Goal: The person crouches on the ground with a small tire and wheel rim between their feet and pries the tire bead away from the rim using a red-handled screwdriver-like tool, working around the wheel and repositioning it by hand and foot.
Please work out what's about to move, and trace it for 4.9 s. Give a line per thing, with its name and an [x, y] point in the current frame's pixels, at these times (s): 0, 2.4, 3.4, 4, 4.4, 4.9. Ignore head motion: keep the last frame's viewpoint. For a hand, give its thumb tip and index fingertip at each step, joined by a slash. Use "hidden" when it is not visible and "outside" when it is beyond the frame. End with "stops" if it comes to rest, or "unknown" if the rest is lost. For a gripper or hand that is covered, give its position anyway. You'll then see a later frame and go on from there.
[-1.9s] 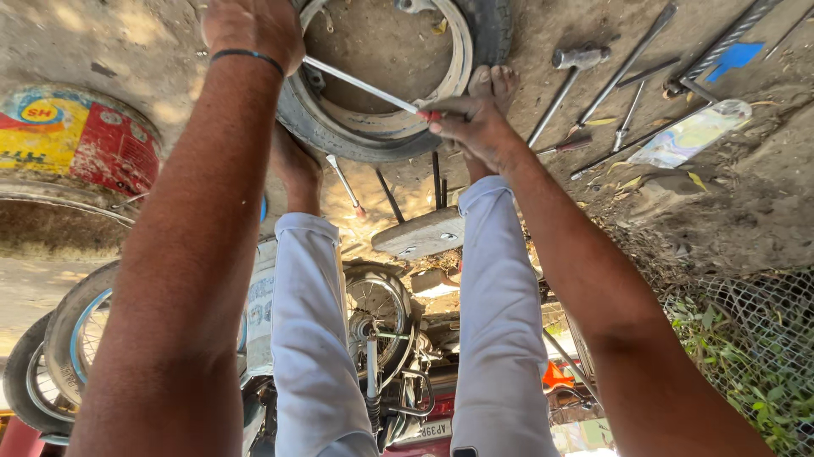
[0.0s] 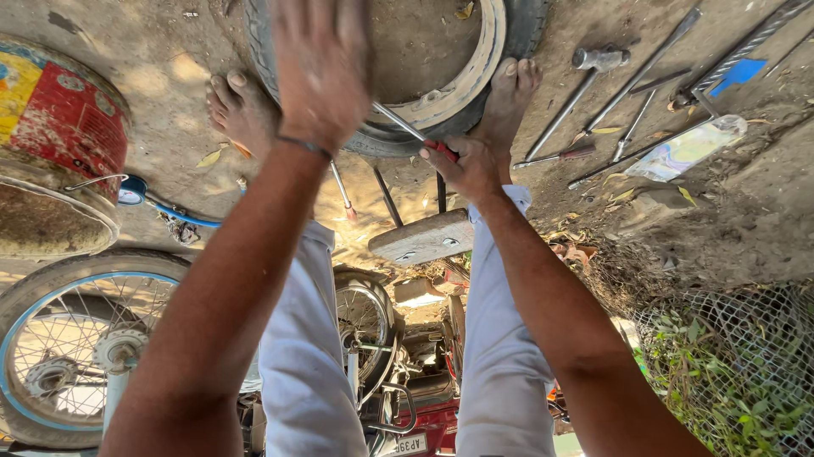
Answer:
long red-handled screwdriver: [404, 124] hidden [360, 130] [518, 196] [527, 136] [515, 46]
left hand: [382, 72]/[383, 16] [310, 34]/outside [318, 2]/[286, 12] [303, 7]/outside [313, 11]/outside [306, 1]/outside
right hand: [419, 153]/[430, 150] [443, 63]/[478, 41] [371, 196]/[379, 181] [528, 246]/[539, 218] [550, 209]/[566, 176] [540, 125]/[569, 83]

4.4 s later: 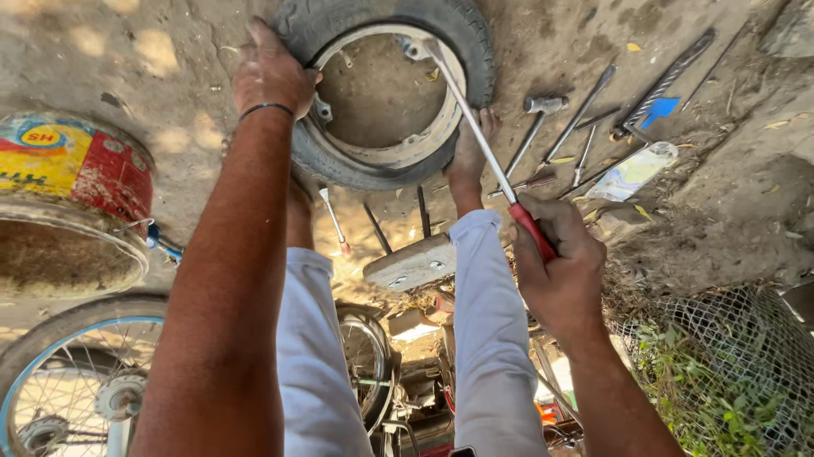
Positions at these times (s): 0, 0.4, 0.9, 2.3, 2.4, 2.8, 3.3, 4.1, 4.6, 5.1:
long red-handled screwdriver: [493, 165] [481, 100] [387, 166] [439, 110] [422, 128] [383, 182] [353, 181] [414, 123] [408, 162] [263, 204]
small tire with metal rim: [383, 89] [382, 88] [377, 106] stops
left hand: [320, 75]/[239, 8] [315, 68]/[265, 40] [329, 111]/[307, 109] [393, 93]/[388, 101] [388, 106]/[390, 107] [365, 150]/[365, 148] [366, 115]/[364, 109] [358, 102]/[363, 109] [380, 135]/[365, 122] [298, 166]/[304, 178]
right hand: [515, 218]/[524, 193] [505, 157]/[524, 125] [423, 208]/[416, 210] [456, 126]/[483, 110] [460, 150]/[477, 146] [398, 215]/[388, 217] [357, 215]/[344, 218] [460, 128]/[467, 131] [437, 183]/[437, 195] [219, 226]/[217, 241]

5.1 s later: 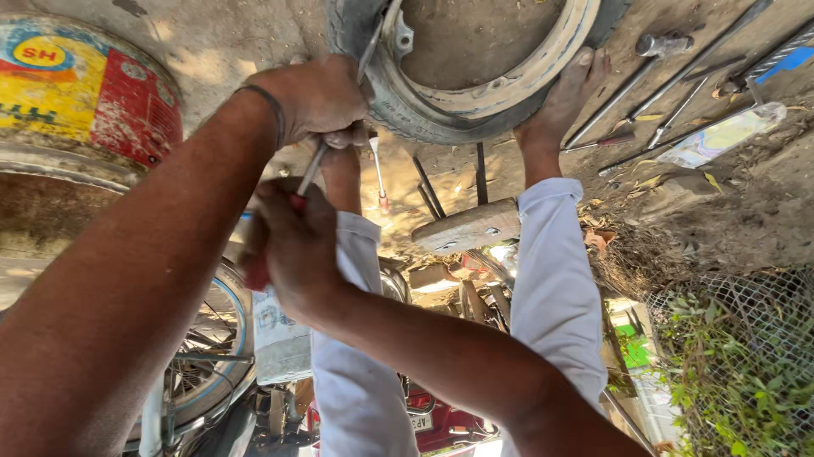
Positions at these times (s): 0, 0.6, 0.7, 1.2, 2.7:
long red-handled screwdriver: [318, 155] [369, 34] [371, 37] [464, 121] [464, 143]
left hand: [360, 108]/[362, 123] [342, 64]/[314, 38] [340, 61]/[313, 42] [444, 67]/[447, 80] [438, 99]/[437, 101]
right hand: [272, 182]/[267, 199] [208, 183]/[220, 178] [225, 172]/[237, 164] [471, 186]/[486, 179] [501, 173]/[477, 174]

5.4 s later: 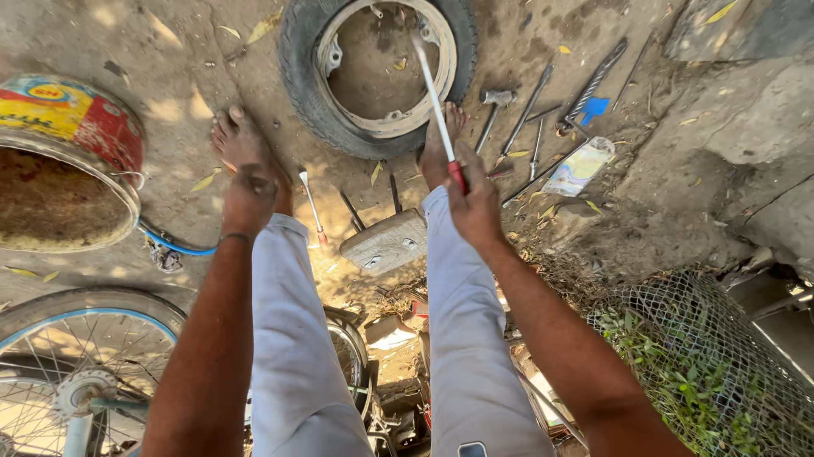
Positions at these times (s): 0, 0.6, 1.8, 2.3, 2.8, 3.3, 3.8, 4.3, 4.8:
long red-handled screwdriver: [439, 114] [467, 55] [449, 58] [448, 46] [457, 46] [464, 51] [455, 50] [455, 47] [455, 57]
left hand: [275, 177]/[254, 159] [261, 176]/[255, 159] [387, 156]/[376, 139] [383, 134]/[373, 118] [439, 161]/[427, 148] [328, 97]/[309, 67] [379, 119]/[366, 107] [368, 161]/[358, 146] [268, 79]/[257, 61]
right hand: [451, 174]/[455, 138] [475, 77]/[479, 64] [457, 82]/[452, 81] [453, 74]/[456, 68] [462, 72]/[463, 73] [467, 82]/[487, 77] [463, 78]/[472, 72] [464, 87]/[470, 78] [464, 86]/[472, 74]

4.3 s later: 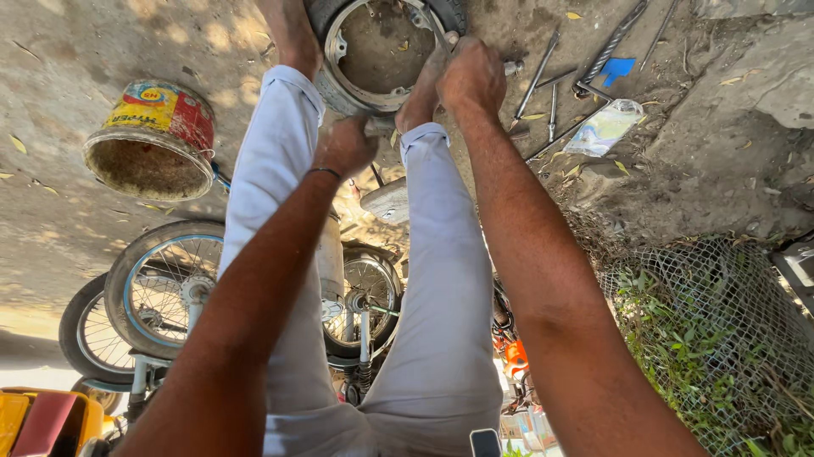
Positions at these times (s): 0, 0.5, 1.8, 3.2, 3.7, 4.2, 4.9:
long red-handled screwdriver: [440, 33] [442, 42] [439, 36] [422, 88] [429, 87] [414, 95] [361, 133]
left hand: [372, 134]/[366, 119] [289, 73]/[280, 57] [369, 112]/[348, 88] unknown
right hand: [449, 70]/[457, 60] [450, 69]/[458, 56] [467, 62]/[468, 48] [447, 100]/[452, 104] [443, 96]/[456, 104] [447, 104]/[453, 122] [360, 163]/[356, 173]

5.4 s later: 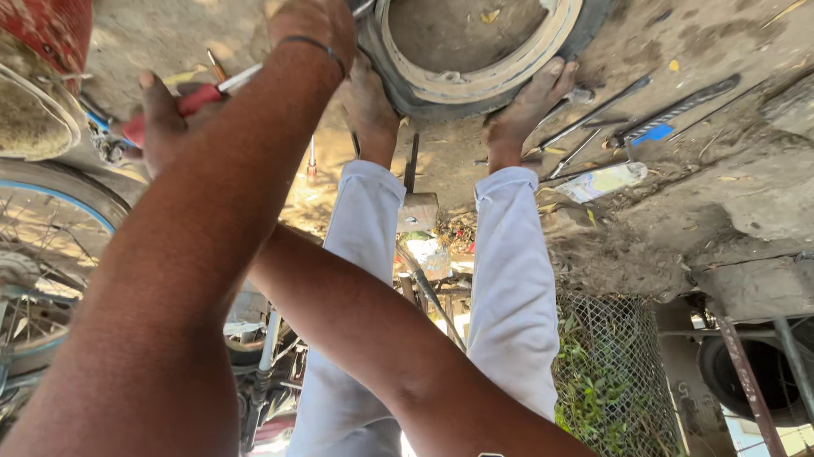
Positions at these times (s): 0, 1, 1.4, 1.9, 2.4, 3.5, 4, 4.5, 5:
long red-handled screwdriver: [242, 79] [410, 96] [604, 87] [621, 22] [614, 19] [604, 14] [617, 28] [614, 31] [604, 30]
left hand: [341, 44]/[328, 26] [423, 43]/[395, 59] [431, 128]/[414, 121] [422, 115]/[404, 110] [571, 142]/[558, 126] [488, 128]/[471, 121] [503, 93]/[488, 84] [431, 60]/[416, 42] [523, 136]/[513, 127]
right hand: [225, 159]/[226, 167] [402, 173]/[406, 161] [597, 165]/[611, 145] [626, 56]/[641, 43] [607, 62]/[630, 46] [605, 62]/[628, 47] [616, 66]/[644, 48] [620, 72]/[639, 57] [614, 77]/[634, 62]

